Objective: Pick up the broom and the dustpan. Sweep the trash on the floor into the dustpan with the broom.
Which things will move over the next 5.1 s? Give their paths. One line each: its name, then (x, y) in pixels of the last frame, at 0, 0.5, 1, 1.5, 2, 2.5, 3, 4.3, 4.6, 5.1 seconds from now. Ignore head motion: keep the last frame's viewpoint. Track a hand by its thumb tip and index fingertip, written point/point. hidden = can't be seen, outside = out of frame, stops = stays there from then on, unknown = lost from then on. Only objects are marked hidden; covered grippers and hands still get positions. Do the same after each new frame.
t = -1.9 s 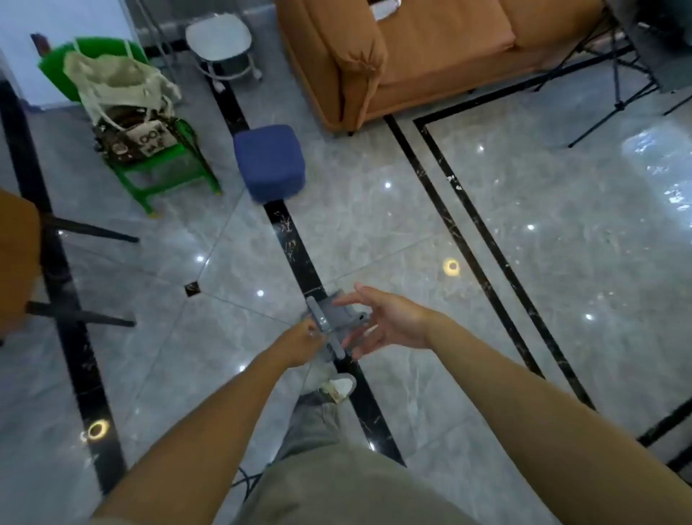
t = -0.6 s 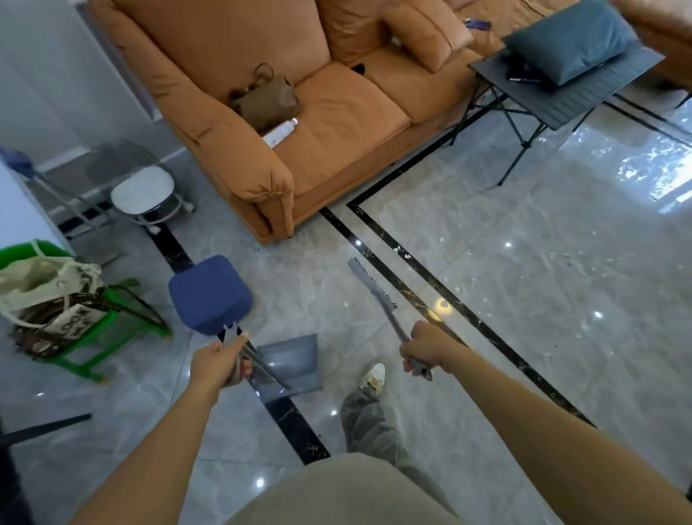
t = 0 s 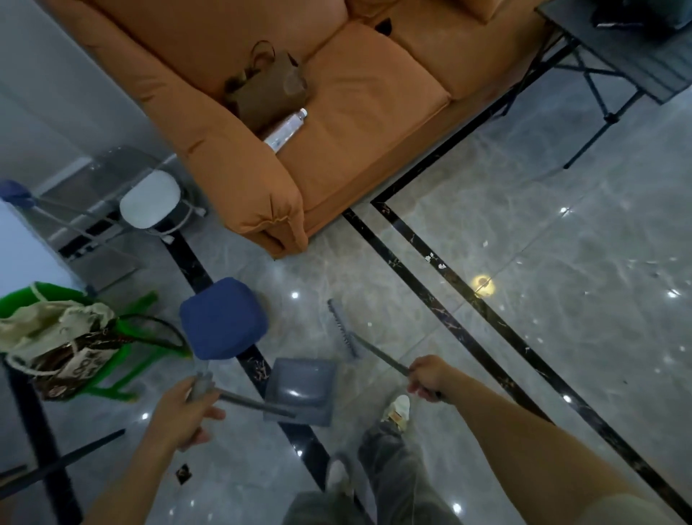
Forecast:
gray long-handled broom: (365, 343) (414, 292) (494, 240) (532, 209) (496, 172) (469, 191) (521, 251) (540, 293) (499, 265) (483, 263)
gray long-handled dustpan: (296, 393) (304, 304) (344, 242) (409, 210) (420, 199) (413, 201) (426, 221) (431, 218) (434, 212) (427, 202)
white paper scraps: (436, 262) (436, 262) (436, 262) (436, 262) (436, 262) (436, 262) (471, 279) (474, 260) (474, 260) (476, 250)
left hand: (218, 390)/(212, 385) (263, 298)/(259, 305) (322, 250)/(312, 256) (372, 224)/(367, 232) (379, 200)/(377, 206) (371, 206)/(370, 207) (382, 208)/(378, 207) (400, 192)/(396, 193) (407, 188)/(401, 191) (401, 171)/(397, 172)
right hand: (419, 380)/(415, 386) (448, 339)/(445, 339) (507, 296)/(507, 307) (539, 251)/(533, 256) (535, 219)/(530, 224) (518, 237)/(515, 241) (599, 307)/(595, 316) (518, 333)/(513, 341) (486, 331)/(479, 332) (478, 323)/(475, 327)

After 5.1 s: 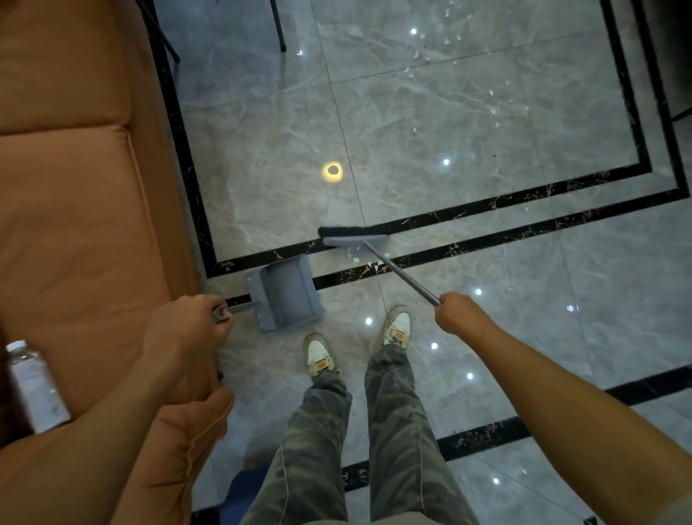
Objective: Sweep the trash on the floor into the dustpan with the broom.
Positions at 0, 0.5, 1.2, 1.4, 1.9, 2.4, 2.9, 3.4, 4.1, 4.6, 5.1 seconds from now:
gray long-handled broom: (376, 254) (437, 268) (356, 290) (368, 284) (392, 302) (566, 367) (567, 348) (658, 322) (662, 247) (657, 165) outside
gray long-handled dustpan: (282, 294) (316, 286) (305, 292) (305, 294) (324, 306) (434, 288) (545, 235) (626, 201) (674, 108) (639, 50) (625, 81)
white paper scraps: (364, 261) (377, 264) (307, 289) (305, 294) (324, 304) (435, 287) (547, 232) (624, 199) (673, 107) (641, 47) (632, 76)
left hand: (221, 312)/(220, 318) (273, 295)/(268, 300) (285, 310)/(278, 322) (291, 310)/(283, 324) (303, 320)/(286, 338) (406, 294)/(388, 311) (494, 253)/(478, 277) (585, 204)/(553, 223) (633, 116)/(608, 133) (605, 72)/(586, 96) (609, 109)/(581, 129)
right hand: (442, 310)/(442, 311) (485, 346)/(482, 353) (410, 380)/(402, 389) (405, 357)/(397, 364) (429, 397)/(422, 408) (542, 435)/(530, 440) (552, 393)/(543, 392) (623, 381)/(611, 384) (637, 271)/(620, 274) (656, 220)/(655, 226) outside

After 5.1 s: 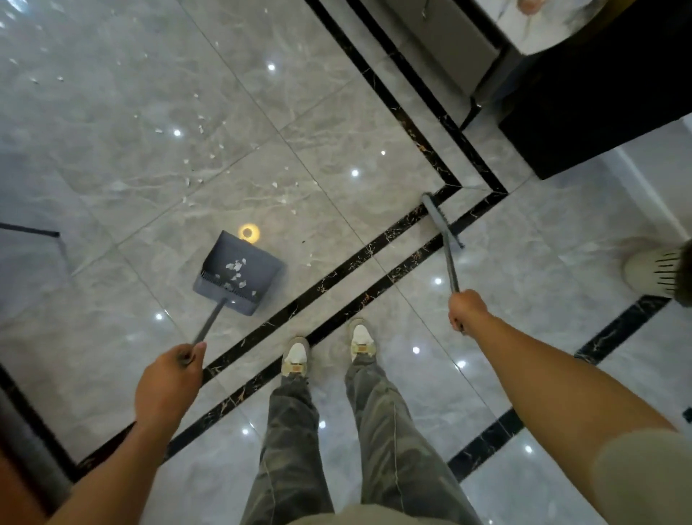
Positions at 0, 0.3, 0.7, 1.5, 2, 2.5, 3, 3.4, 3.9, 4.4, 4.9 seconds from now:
gray long-handled broom: (447, 240) (403, 263) (373, 239) (231, 263) (229, 232) (192, 260) (128, 276) (134, 315) (165, 299) (197, 305) (207, 289)
gray long-handled dustpan: (237, 275) (238, 282) (201, 293) (102, 368) (91, 375) (63, 404) (38, 436) (40, 454) (52, 444) (83, 425) (95, 405)
white paper scraps: (235, 274) (237, 280) (199, 292) (98, 368) (83, 376) (57, 405) (31, 438) (34, 457) (46, 446) (81, 423) (98, 401)
left hand: (201, 340)/(197, 357) (205, 352)/(202, 368) (172, 362)/(176, 382) (87, 448)/(99, 459) (60, 470)/(71, 481) (39, 484)/(54, 501) (17, 524)/outside outside outside (57, 484)/(58, 511) (63, 441)/(58, 464)
right hand: (459, 306)/(454, 309) (422, 318)/(419, 320) (422, 291)/(421, 300) (289, 313)/(293, 317) (270, 266)/(278, 269) (247, 292)/(255, 294) (194, 302)/(206, 300) (201, 320)/(210, 314) (226, 237)/(227, 237) (261, 317)/(271, 315) (263, 334)/(273, 331)

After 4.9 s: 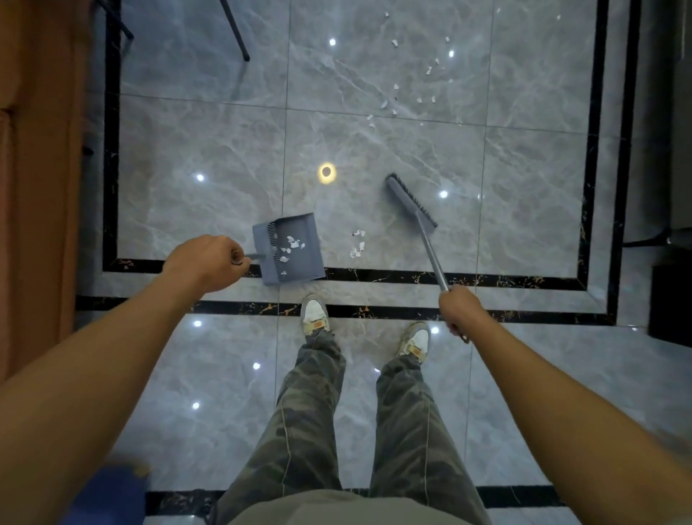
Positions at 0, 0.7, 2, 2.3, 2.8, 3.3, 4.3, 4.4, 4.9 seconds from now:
gray long-handled broom: (422, 225) (329, 255) (392, 135) (404, 49) (509, 77) (614, 30) (563, 145) (554, 133) (475, 81)
gray long-handled dustpan: (288, 250) (275, 250) (304, 169) (342, 93) (426, 42) (459, 43) (462, 39) (459, 38) (451, 30)
white paper scraps: (290, 248) (276, 247) (299, 172) (337, 99) (415, 50) (443, 51) (442, 52) (440, 52) (425, 51)
left hand: (247, 259)/(232, 275) (239, 256)/(220, 271) (257, 194)/(244, 221) (299, 135)/(294, 154) (383, 59)/(373, 77) (420, 46)/(402, 59) (427, 20)/(404, 22) (425, 13)/(401, 13) (437, 10)/(411, 20)
right hand: (448, 301)/(449, 303) (358, 339)/(349, 343) (429, 211)/(426, 209) (436, 111)/(434, 107) (543, 130)/(531, 131) (631, 93)/(619, 102) (551, 198)/(542, 199) (534, 186)/(525, 188) (478, 143)/(467, 153)

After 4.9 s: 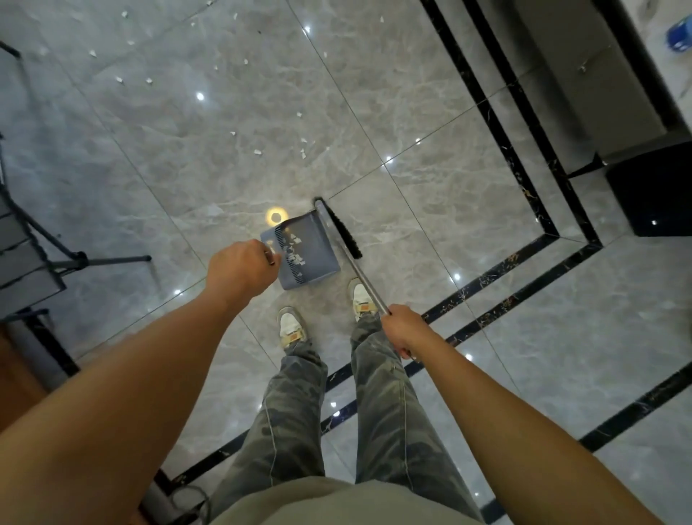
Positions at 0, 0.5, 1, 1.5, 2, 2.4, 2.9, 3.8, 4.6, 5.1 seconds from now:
gray long-handled broom: (349, 253) (351, 245) (296, 263) (208, 223) (174, 142) (283, 99) outside outside (493, 78) (450, 100)
gray long-handled dustpan: (301, 250) (294, 256) (257, 277) (141, 307) (136, 231) (161, 156) (172, 7) outside (256, 5) (268, 13)
white paper scraps: (293, 250) (293, 250) (258, 276) (158, 305) (149, 241) (169, 170) (181, 33) outside (250, 13) (261, 18)
left hand: (277, 250)/(262, 269) (272, 255)/(255, 275) (226, 294)/(214, 316) (107, 334)/(108, 360) (88, 288)/(85, 321) (104, 188)/(99, 217) (121, 24)/(112, 54) outside outside outside/(223, 3)
right hand: (387, 318)/(384, 322) (391, 315)/(386, 317) (355, 346)/(347, 354) (292, 317)/(296, 304) (251, 193)/(250, 188) (351, 150)/(344, 145) (373, 90)/(374, 86) (352, 61)/(344, 69) (468, 153)/(458, 162) (441, 169)/(433, 175)

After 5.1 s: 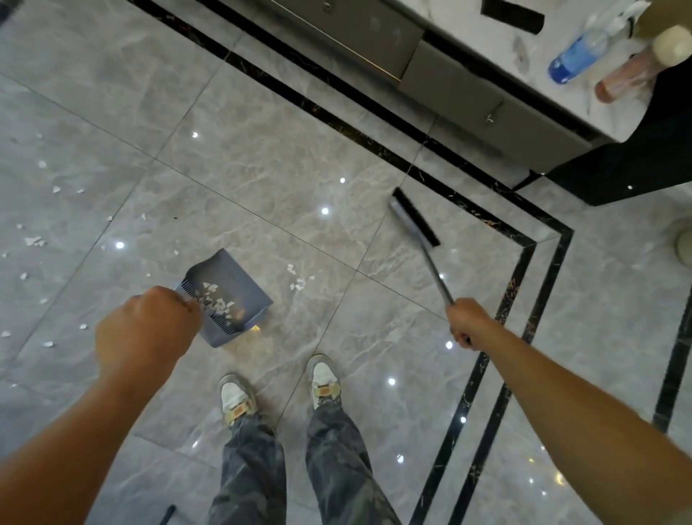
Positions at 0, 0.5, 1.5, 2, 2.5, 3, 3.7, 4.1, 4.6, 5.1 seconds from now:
gray long-handled broom: (423, 241) (350, 235) (345, 338) (253, 385) (230, 391) (277, 322) (66, 352) outside outside outside
gray long-handled dustpan: (224, 298) (204, 322) (203, 402) (199, 401) (204, 395) (164, 406) outside outside outside outside
white paper scraps: (216, 302) (199, 328) (192, 404) (192, 404) (196, 396) (167, 414) outside outside outside outside
left hand: (181, 299)/(173, 323) (149, 334)/(144, 363) (158, 402)/(149, 412) (160, 394)/(148, 406) (157, 394)/(145, 414) (77, 479)/(82, 520) outside outside outside outside
right hand: (456, 317)/(447, 319) (420, 336)/(415, 344) (401, 428)/(391, 423) (315, 504)/(303, 515) (297, 493)/(290, 504) (355, 399)/(354, 417) (129, 380)/(97, 403) outside outside outside

